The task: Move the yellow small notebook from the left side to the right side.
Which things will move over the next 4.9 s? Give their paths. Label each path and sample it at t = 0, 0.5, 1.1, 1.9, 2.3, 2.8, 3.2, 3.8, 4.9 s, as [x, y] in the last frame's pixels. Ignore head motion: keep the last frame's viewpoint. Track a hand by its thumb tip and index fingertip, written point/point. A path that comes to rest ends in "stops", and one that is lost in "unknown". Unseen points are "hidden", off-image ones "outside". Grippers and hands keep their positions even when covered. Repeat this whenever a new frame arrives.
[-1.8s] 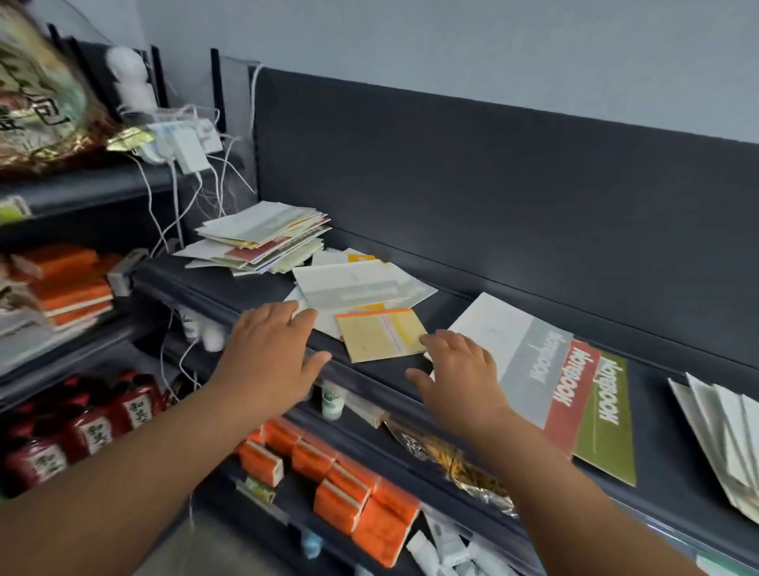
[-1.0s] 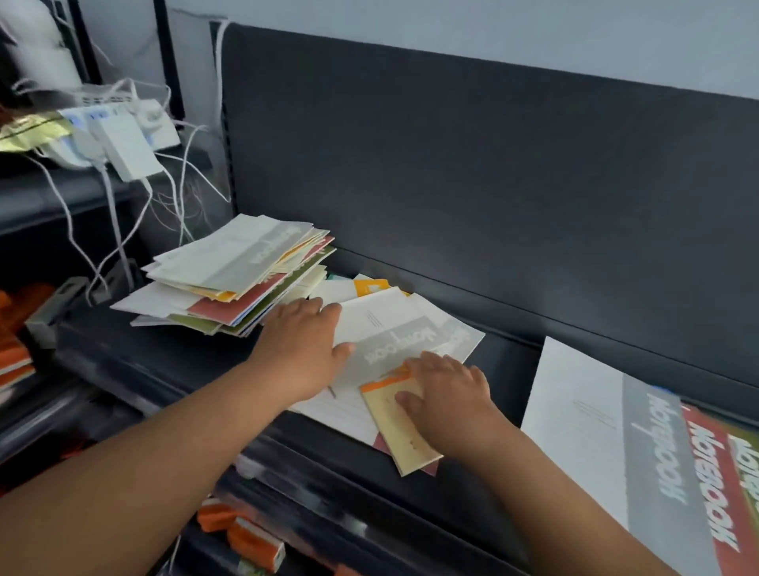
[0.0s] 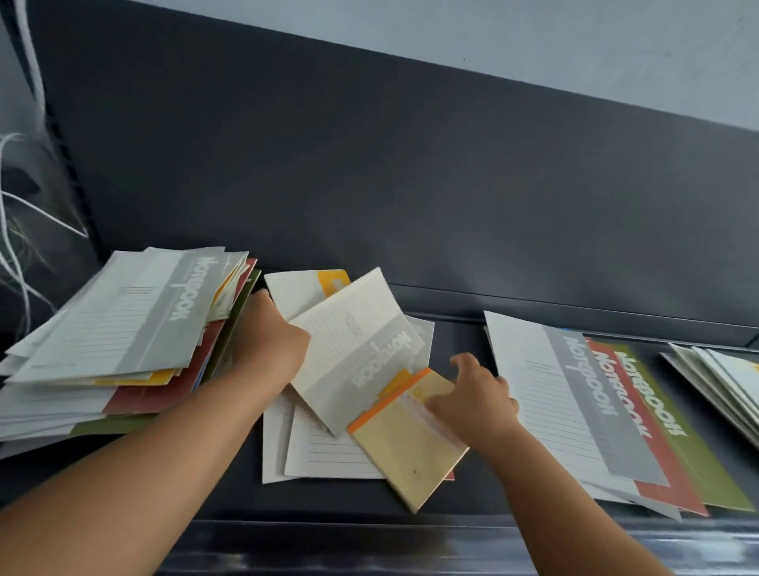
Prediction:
small yellow Gambit notebook: [410, 437] [389, 397] [361, 409] [386, 396] [386, 377] [466, 369] outside outside outside
bunch of gray-striped notebooks: [358, 353] [348, 372] [354, 358] [367, 376] [366, 359] [436, 344] [699, 441] outside outside
large red-striped notebook: [338, 451] [338, 451] [338, 451] [373, 420] [361, 404] [430, 395] [748, 517] outside outside
left hand: [299, 333]/[284, 303] [314, 342]/[300, 322] [334, 366]/[304, 343] [338, 374]/[355, 340] [321, 365]/[333, 343] [391, 355]/[403, 329] [653, 441]/[670, 411] outside outside
right hand: [432, 395]/[452, 360] [418, 325]/[424, 298] [371, 386]/[405, 345] [385, 386]/[425, 345] [400, 375]/[429, 339] [475, 357]/[506, 339] outside outside outside

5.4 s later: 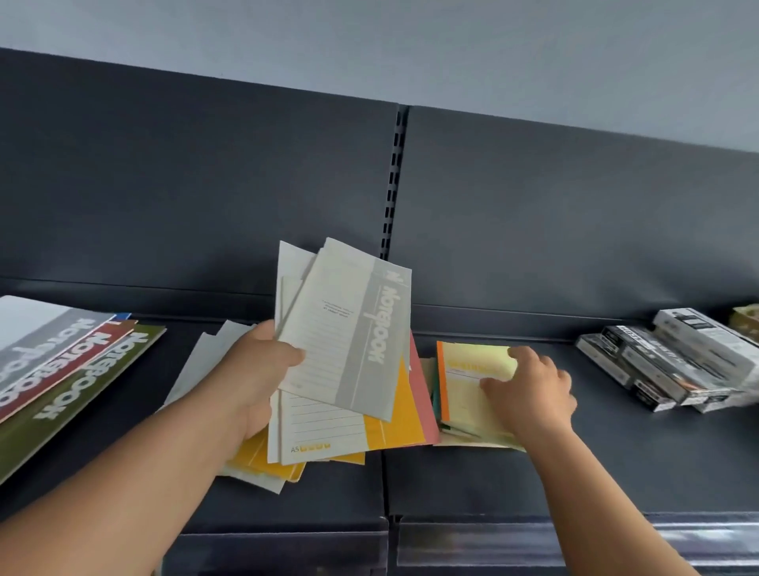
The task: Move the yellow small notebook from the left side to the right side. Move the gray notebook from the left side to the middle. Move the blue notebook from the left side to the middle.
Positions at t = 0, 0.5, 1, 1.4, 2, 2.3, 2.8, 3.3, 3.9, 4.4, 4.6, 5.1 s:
bunch of gray-striped notebooks: [347, 338] [340, 342] [318, 365] [311, 375] [354, 329] [341, 335] [326, 361] [332, 367] [385, 367] stops
large red-striped notebook: [350, 368] [279, 361] [168, 344] [131, 334] [220, 392] [224, 394] [76, 402] outside outside outside outside outside
left hand: [303, 355]/[318, 332] [262, 347]/[264, 326] [166, 337]/[169, 319] [127, 326]/[125, 304] [187, 344]/[192, 323] [199, 355]/[206, 330] outside/[4, 381] outside outside outside outside outside
right hand: [486, 377]/[510, 351] [326, 348]/[354, 335] [282, 370]/[296, 349] [265, 387]/[276, 369] [331, 345]/[346, 329] [332, 353]/[346, 335] [340, 366]/[341, 335] [255, 386]/[286, 333] outside outside/[24, 348] outside/[20, 318] outside

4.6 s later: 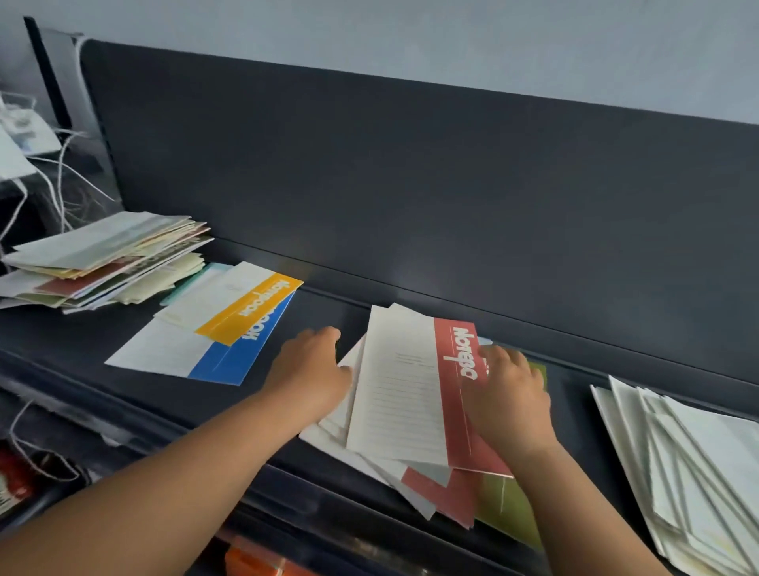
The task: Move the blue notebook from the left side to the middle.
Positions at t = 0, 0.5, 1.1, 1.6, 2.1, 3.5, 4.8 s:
large blue-striped notebook: [196, 347] [196, 347] [196, 347] [220, 368] [232, 376] [360, 349] [417, 376]
yellow-striped notebook: [231, 303] [231, 303] [236, 303] [270, 328] [273, 327] [416, 310] [625, 380]
small light blue Gambit notebook: [192, 284] [192, 284] [192, 284] [192, 284] [202, 248] [404, 295] [692, 421]
left hand: [346, 360]/[337, 321] [199, 304]/[184, 289] [215, 322]/[208, 301] [206, 298]/[211, 301] [185, 258]/[195, 254] [311, 291]/[324, 291] [561, 383]/[585, 379]
right hand: [470, 376]/[481, 346] [269, 316]/[296, 299] [235, 319]/[270, 308] [271, 328]/[311, 309] [285, 330]/[289, 316] [430, 316]/[442, 303] [750, 460]/[746, 453]

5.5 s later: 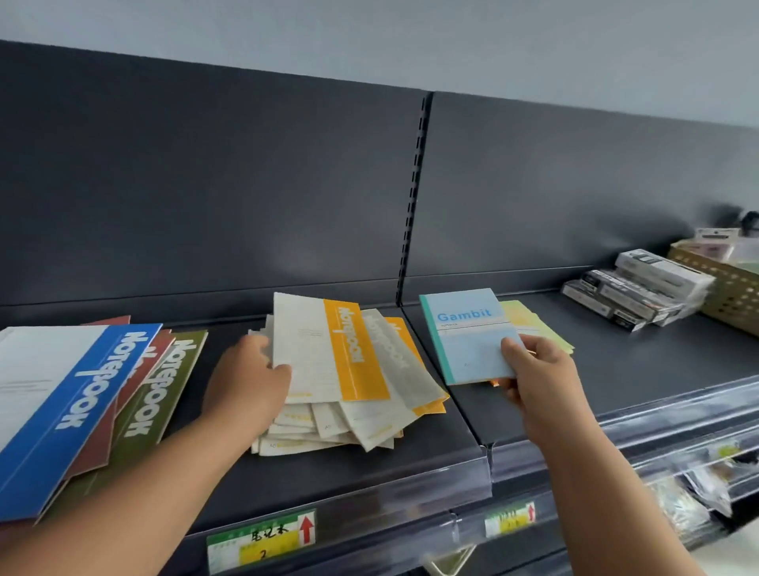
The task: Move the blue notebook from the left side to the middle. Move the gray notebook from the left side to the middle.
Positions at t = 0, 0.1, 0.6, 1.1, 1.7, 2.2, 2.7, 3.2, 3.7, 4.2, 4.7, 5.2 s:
small light blue Gambit notebook: [471, 336] [478, 337] [520, 330] [512, 325] [511, 335] stops
left hand: [281, 366]/[276, 351] [290, 358]/[268, 320] [360, 348]/[342, 304] [339, 340]/[319, 301] [94, 406]/[53, 352] outside unknown
right hand: [504, 339]/[500, 338] [514, 339]/[510, 336] [552, 330]/[559, 330] [495, 323]/[509, 306] [253, 359]/[265, 314] outside unknown

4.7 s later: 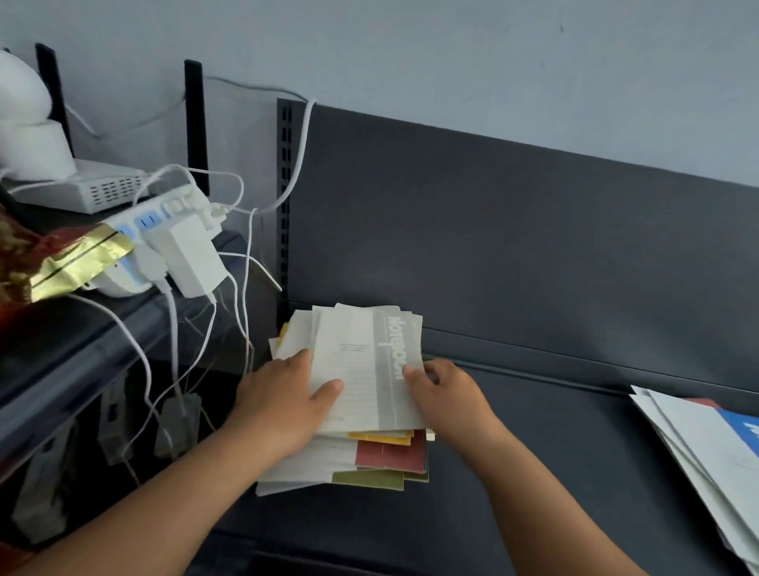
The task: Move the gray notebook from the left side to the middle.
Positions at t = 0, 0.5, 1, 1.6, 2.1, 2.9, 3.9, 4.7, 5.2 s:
bunch of gray-striped notebooks: [365, 369] [404, 379] [477, 360] [707, 442] outside outside outside outside outside
left hand: [341, 373]/[317, 372] [384, 384]/[368, 349] [430, 349]/[434, 358] [721, 491]/[706, 448] outside outside outside outside outside
right hand: [408, 361]/[412, 369] [434, 388]/[437, 382] [514, 385]/[505, 370] outside outside outside outside outside outside

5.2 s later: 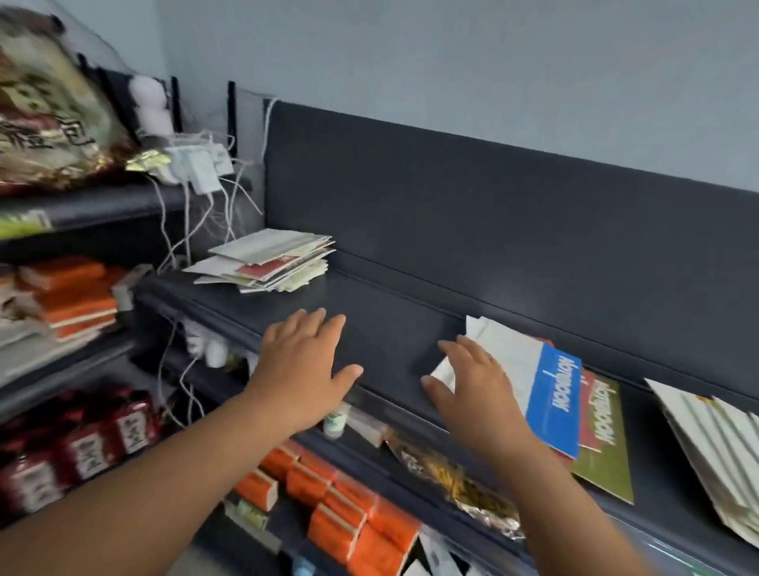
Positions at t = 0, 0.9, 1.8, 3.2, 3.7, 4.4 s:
bunch of gray and yellow notebooks: [268, 246] [268, 246] [274, 248] [315, 252] [347, 252] [562, 408]
left hand: [364, 355]/[343, 299] [234, 254]/[215, 232] [253, 237]/[252, 238] [273, 223]/[283, 225] [316, 221]/[318, 237] [483, 350]/[492, 346]
right hand: [424, 372]/[438, 335] [293, 263]/[308, 253] [287, 244]/[296, 252] [324, 269]/[335, 256] [355, 271]/[366, 251] [622, 500]/[652, 467]

